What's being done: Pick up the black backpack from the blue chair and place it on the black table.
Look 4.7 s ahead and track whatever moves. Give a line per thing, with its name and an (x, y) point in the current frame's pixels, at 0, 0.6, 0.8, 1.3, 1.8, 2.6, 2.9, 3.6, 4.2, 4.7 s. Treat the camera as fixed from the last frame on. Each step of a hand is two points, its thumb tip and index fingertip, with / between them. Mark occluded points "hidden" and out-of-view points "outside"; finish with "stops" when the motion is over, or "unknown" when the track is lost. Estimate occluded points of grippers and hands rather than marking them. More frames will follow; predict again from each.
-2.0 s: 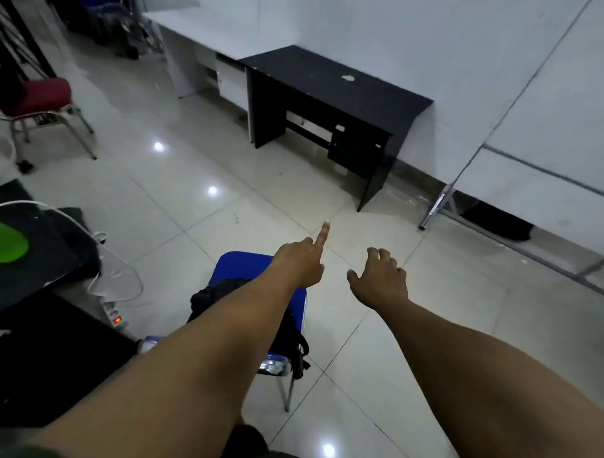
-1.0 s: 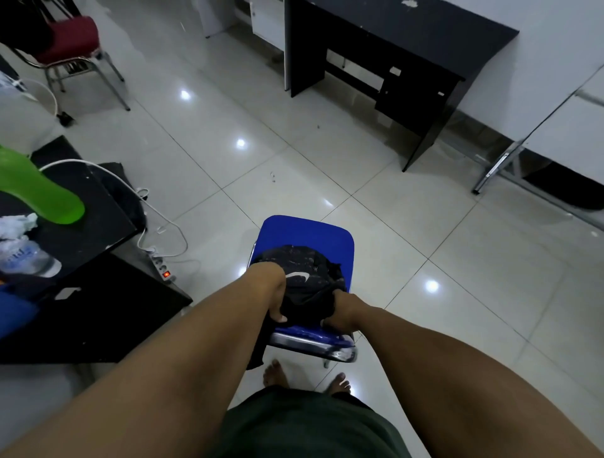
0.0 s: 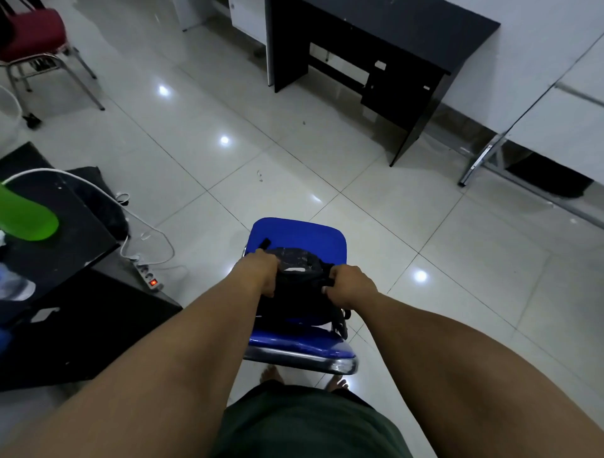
black backpack with white swoosh: (297, 288) (313, 285) (326, 276) (391, 271) (473, 199) (493, 89) (511, 29) outside outside outside
left hand: (270, 292)/(277, 268) (316, 244)/(310, 241) (342, 220)/(333, 221) (404, 175)/(399, 182) (508, 130)/(494, 121) (512, 13)/(520, 7) outside outside outside outside
right hand: (324, 288)/(328, 283) (336, 277)/(354, 263) (340, 260)/(363, 240) (391, 215)/(393, 201) (512, 148)/(506, 148) (563, 17)/(564, 4) outside outside outside outside

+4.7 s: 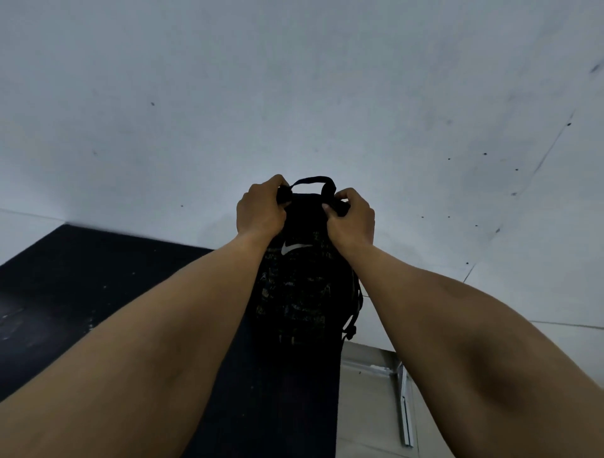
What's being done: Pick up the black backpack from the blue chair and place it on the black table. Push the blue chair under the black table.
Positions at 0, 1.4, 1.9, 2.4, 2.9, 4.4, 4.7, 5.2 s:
black backpack with white swoosh: (304, 277) (310, 275) (307, 269) (296, 244) stops
left hand: (276, 207)/(287, 193) (298, 186)/(291, 182) (291, 224)/(286, 214) (277, 436)/(264, 444) outside outside unknown
right hand: (327, 204)/(333, 200) (324, 190)/(345, 182) (319, 226)/(325, 220) (317, 433)/(329, 432) outside outside outside unknown

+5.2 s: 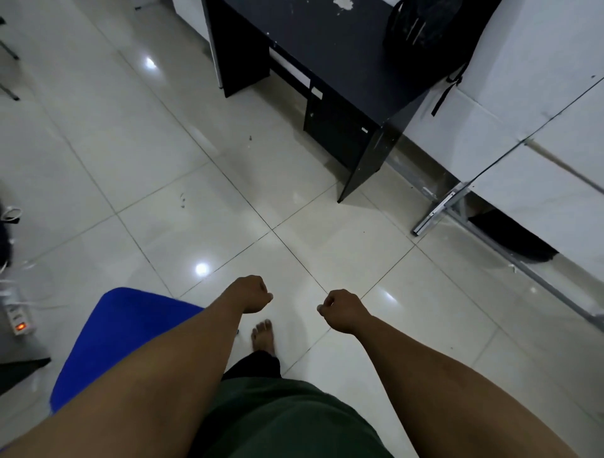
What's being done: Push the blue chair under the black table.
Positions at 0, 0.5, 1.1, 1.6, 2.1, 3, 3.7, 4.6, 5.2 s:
blue chair with chrome frame: (123, 345) (123, 345) (123, 345) (123, 345) (123, 345) (123, 345) (144, 361) (154, 350) (164, 324)
left hand: (271, 291)/(263, 293) (275, 387)/(265, 379) outside outside outside outside outside outside outside
right hand: (321, 304)/(327, 308) (331, 397)/(341, 399) outside outside outside outside outside outside outside

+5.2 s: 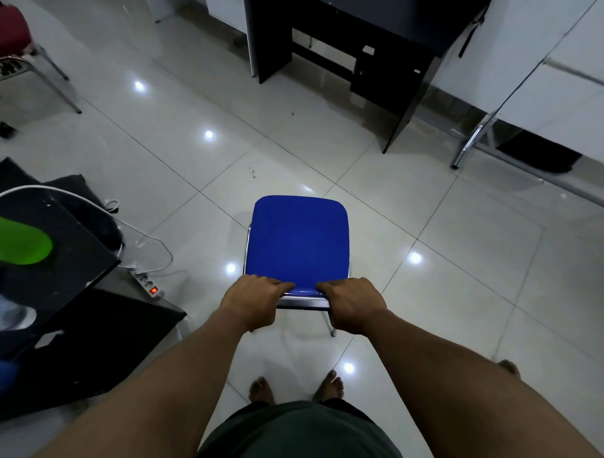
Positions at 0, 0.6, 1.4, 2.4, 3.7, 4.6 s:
blue chair with chrome frame: (298, 246) (299, 224) (307, 196) (292, 160) (281, 134) (256, 108)
left hand: (275, 303)/(293, 276) (283, 256)/(297, 236) (335, 209)/(337, 191) (317, 149)/(319, 136) (294, 110)/(298, 97) (258, 72)/(261, 58)
right hand: (333, 306)/(321, 294) (326, 261)/(321, 251) (364, 202)/(359, 196) (343, 143)/(341, 139) (318, 106)/(318, 104) (289, 64)/(284, 62)

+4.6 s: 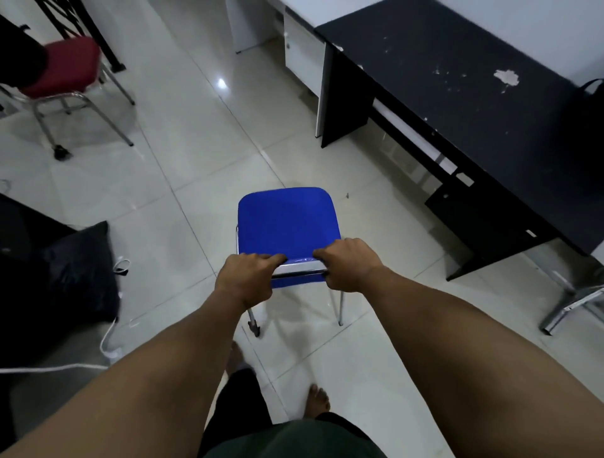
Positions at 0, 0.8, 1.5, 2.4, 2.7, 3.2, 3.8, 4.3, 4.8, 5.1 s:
blue chair with chrome frame: (289, 231) (246, 200) (240, 160) (254, 122) (279, 113) (313, 101) (344, 86) (355, 82) (358, 80) (358, 77)
left hand: (272, 281)/(285, 255) (189, 228)/(214, 215) (165, 156)/(185, 151) (199, 109)/(211, 112) (226, 100)/(239, 103) (267, 84)/(281, 86) (312, 66)/(322, 69) (331, 62)/(342, 61) (338, 48)/(348, 48) (345, 35)/(355, 36)
right hand: (325, 272)/(319, 264) (231, 243)/(235, 235) (185, 174)/(193, 163) (215, 130)/(225, 128) (244, 120)/(253, 119) (285, 101)/(293, 102) (331, 83)/(338, 81) (350, 72)/(357, 70) (352, 60)/(360, 61) (363, 46)/(368, 49)

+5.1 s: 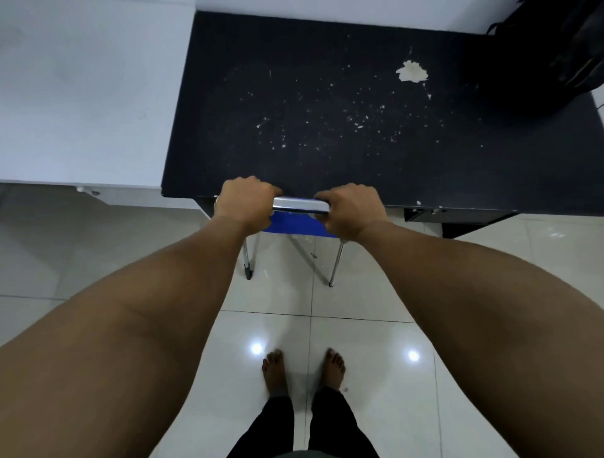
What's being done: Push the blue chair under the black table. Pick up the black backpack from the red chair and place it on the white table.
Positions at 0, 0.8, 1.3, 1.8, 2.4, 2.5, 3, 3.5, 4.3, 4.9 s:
blue chair with chrome frame: (298, 215) (315, 219) (318, 218) (312, 216) (300, 208) (304, 202) stops
left hand: (268, 212)/(278, 199) (276, 226)/(286, 210) (285, 217)/(294, 204) (282, 224)/(295, 206) (275, 253)/(275, 237) (277, 266)/(275, 249) (288, 416)/(277, 393) outside outside outside
right hand: (314, 211)/(316, 203) (334, 226)/(326, 208) (340, 221)/(330, 196) (342, 224)/(332, 216) (347, 237)/(355, 233) (343, 252)/(355, 252) (339, 379)/(349, 364) (315, 433)/(325, 421) outside outside

